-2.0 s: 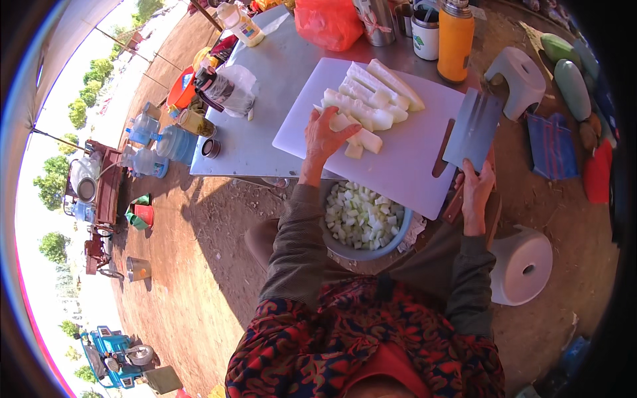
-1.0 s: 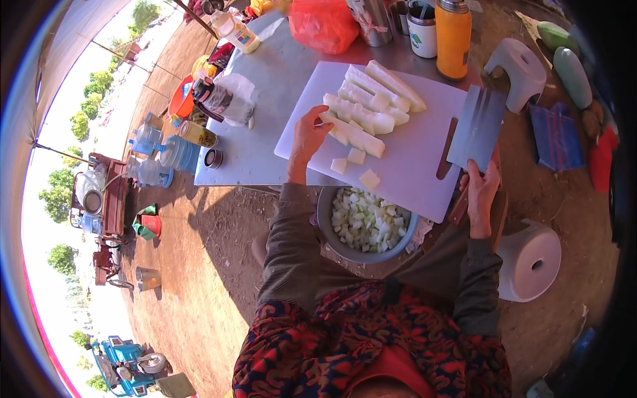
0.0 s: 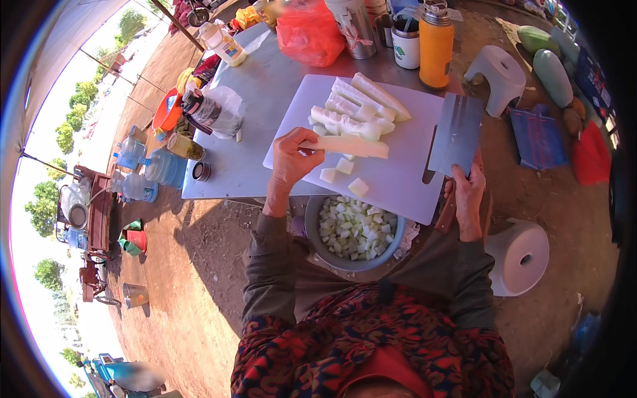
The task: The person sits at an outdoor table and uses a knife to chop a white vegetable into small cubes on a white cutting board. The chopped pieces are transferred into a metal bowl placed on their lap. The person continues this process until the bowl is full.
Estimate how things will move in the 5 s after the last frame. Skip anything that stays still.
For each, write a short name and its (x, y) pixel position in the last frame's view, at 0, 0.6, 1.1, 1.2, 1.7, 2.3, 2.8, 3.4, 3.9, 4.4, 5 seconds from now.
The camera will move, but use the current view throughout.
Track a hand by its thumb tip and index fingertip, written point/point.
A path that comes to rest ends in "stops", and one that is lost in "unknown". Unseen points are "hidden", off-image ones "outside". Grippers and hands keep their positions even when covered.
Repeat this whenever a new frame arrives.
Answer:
steel cleaver with wooden handle: (455, 143) (428, 147) (427, 145) (420, 144) (398, 148) (383, 155) stops
long white gourd strip: (345, 146) (341, 142) (306, 141) (292, 141) (299, 147) (298, 144) (296, 145) (271, 156) (315, 145) (288, 162) (286, 157)
long white gourd strip: (345, 123) (345, 123) (345, 123) (345, 123) (345, 123) (325, 129) (326, 125) (301, 135) (337, 143) (290, 159) (298, 159)
left hand: (321, 148)/(314, 141) (311, 160)/(306, 160) (288, 163)/(283, 165) (285, 162)/(281, 164) (308, 166)/(302, 170) (313, 163)/(307, 167) (313, 162)/(308, 167) (289, 164)/(288, 167) (331, 166)/(321, 168) (300, 176)/(297, 177) (333, 182)/(304, 168)
right hand: (454, 162)/(455, 166) (429, 160)/(433, 160) (419, 164)/(428, 162) (414, 166)/(427, 161) (405, 154)/(419, 147) (358, 146)/(365, 130) (362, 133)/(369, 118) (339, 129)/(351, 124) (370, 141)/(381, 141) (309, 181)/(321, 169) (325, 136)/(324, 131)

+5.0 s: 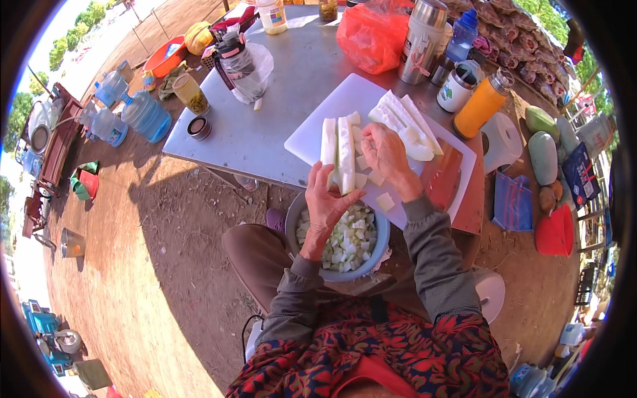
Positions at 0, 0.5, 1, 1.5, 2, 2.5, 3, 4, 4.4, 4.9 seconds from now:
steel cleaver with wooden handle: (441, 179) (441, 179) (441, 179) (441, 179) (441, 179) (441, 179) (446, 184) (389, 167) (381, 149) (380, 158)
long white gourd strip: (328, 147) (318, 138) (313, 135) (312, 129) (315, 128) (339, 163) (349, 163) (355, 175) stops
long white gourd strip: (345, 154) (323, 153) (325, 146) (322, 137) (325, 134) (349, 173) (359, 174) (365, 186) stops
handful of white gourd cubes: (370, 174) (363, 170) (358, 170) (354, 206) (326, 169) hidden hidden hidden hidden hidden
left hand: (357, 188)/(330, 164) (305, 164)/(298, 155) (291, 153)/(288, 145) (291, 146)/(288, 140) (299, 145)/(298, 139) (321, 189)/(318, 174) (340, 188)/(331, 174) (345, 201)/(337, 183) stops
right hand: (363, 141)/(363, 136) (340, 119)/(348, 107) (349, 149)/(362, 127) (346, 201)/(348, 189) (326, 181)/(332, 160) (424, 206)/(442, 190) (441, 210)/(453, 195) (421, 198)/(429, 191) (407, 172)/(415, 168) (412, 183)/(419, 176)

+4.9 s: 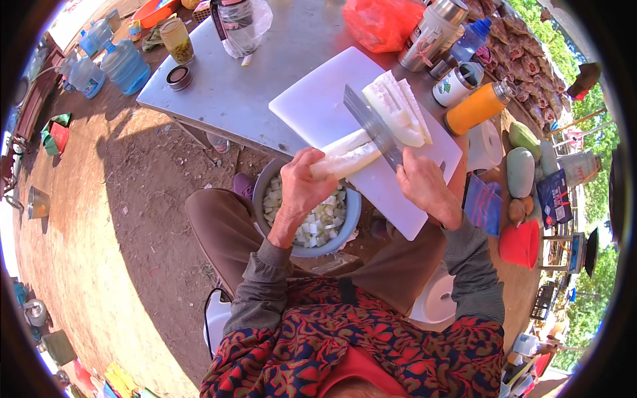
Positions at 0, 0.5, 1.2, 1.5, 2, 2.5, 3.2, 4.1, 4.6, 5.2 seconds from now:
steel cleaver with wooden handle: (376, 132) (374, 129) (365, 127) (371, 114) (355, 119) (377, 127) (384, 117) (375, 114) (358, 107) (357, 122)
long white gourd strip: (340, 147) (337, 146) (335, 149) (337, 147) (337, 146) (339, 137) (338, 136) (340, 132) stops
long white gourd strip: (348, 161) (346, 160) (342, 163) (345, 161) (344, 160) (348, 151) stops
left hand: (328, 175)/(321, 154) (327, 174)/(320, 153) (329, 174)/(322, 155) (332, 173)/(324, 153) (333, 171)/(325, 152) (337, 160)/(328, 142) (337, 161)/(328, 142) (339, 155)/(331, 139) (344, 160)/(334, 143) (348, 157)/(340, 142)
right hand: (398, 166)/(406, 160) (397, 164)/(407, 160) (387, 161)/(396, 158) (386, 145)/(392, 141) (378, 150)/(386, 146) (400, 166)/(406, 151) (401, 146)/(406, 140) (398, 151)/(406, 145) (377, 137)/(384, 129) (383, 154)/(390, 147)

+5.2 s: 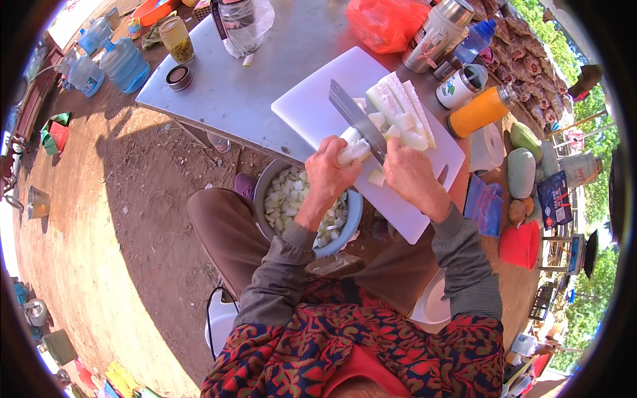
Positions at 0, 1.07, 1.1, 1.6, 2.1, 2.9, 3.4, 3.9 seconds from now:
steel cleaver with wooden handle: (360, 124) (368, 131) (367, 130) (370, 112) (355, 109) (346, 119) (358, 122) (352, 106)
right hand: (386, 158)/(394, 151) (394, 171)/(402, 163) (392, 169)/(399, 161) (393, 148)/(398, 138) (377, 143)/(383, 135) (375, 156)/(379, 147) (387, 163)/(392, 155) (371, 138)/(376, 131)

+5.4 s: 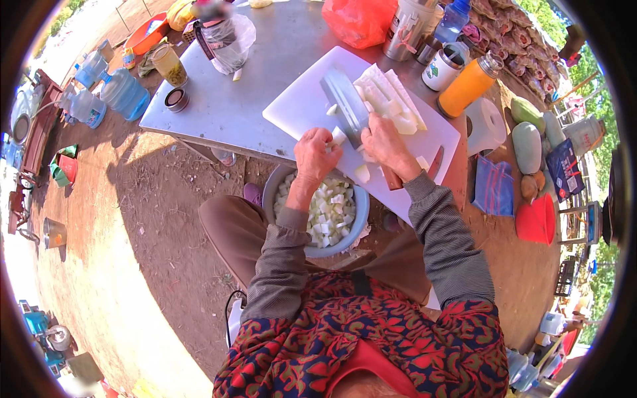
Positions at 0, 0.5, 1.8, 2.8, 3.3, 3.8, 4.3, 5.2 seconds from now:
steel cleaver with wooden handle: (346, 110) (338, 124) (344, 112) (389, 107) (415, 163) (392, 179) (340, 204) (353, 238)
pile of chopped white gourd cubes: (373, 115) (373, 115) (373, 115) (372, 133) (379, 147) (359, 167) (334, 209) (335, 211)
left hand: (331, 144)/(328, 141) (335, 147)/(335, 140) (334, 147)/(334, 142) (345, 118)/(335, 107) (367, 116)/(361, 106) (344, 152)/(339, 141) (295, 185)/(295, 177) (346, 251)/(354, 226)
right hand: (367, 128)/(371, 126) (374, 158)/(378, 149) (368, 139)/(373, 132) (405, 148)/(411, 147) (433, 201)/(437, 196) (398, 214)/(403, 211) (377, 245)/(379, 241) (369, 251)/(374, 253)

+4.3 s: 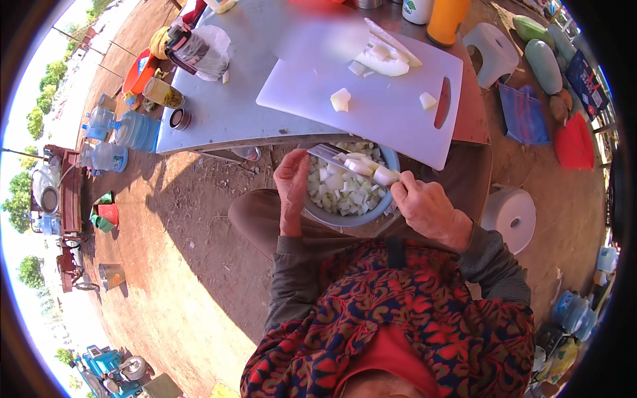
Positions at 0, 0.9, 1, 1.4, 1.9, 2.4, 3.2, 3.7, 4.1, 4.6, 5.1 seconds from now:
steel cleaver with wooden handle: (353, 164) (378, 196) (370, 202) (358, 196) (383, 179) (412, 134) (458, 104) (454, 103) (457, 99) (456, 99) (455, 84)
pair of white gourd strips: (378, 55) (378, 55) (378, 55) (378, 55) (378, 55) (378, 55) (362, 46) (359, 51) (372, 80) stops
left hand: (310, 158)/(307, 150) (375, 211)/(380, 183) (369, 202)/(372, 178) (323, 160)/(321, 148) (358, 185)/(360, 173) (330, 146)/(326, 133) (393, 79)/(386, 54) (374, 89)/(379, 76) (361, 122)/(366, 106) (347, 148)/(325, 129) (383, 126)/(344, 97)
right hand: (403, 197)/(403, 193) (398, 206)/(403, 207) (395, 208)/(401, 208) (404, 200)/(411, 198) (422, 188)/(427, 190) (444, 172)/(452, 169) (454, 132)/(455, 130) (453, 132)/(453, 126) (454, 130)/(455, 123) (455, 129)/(455, 123) (461, 116)/(463, 121)

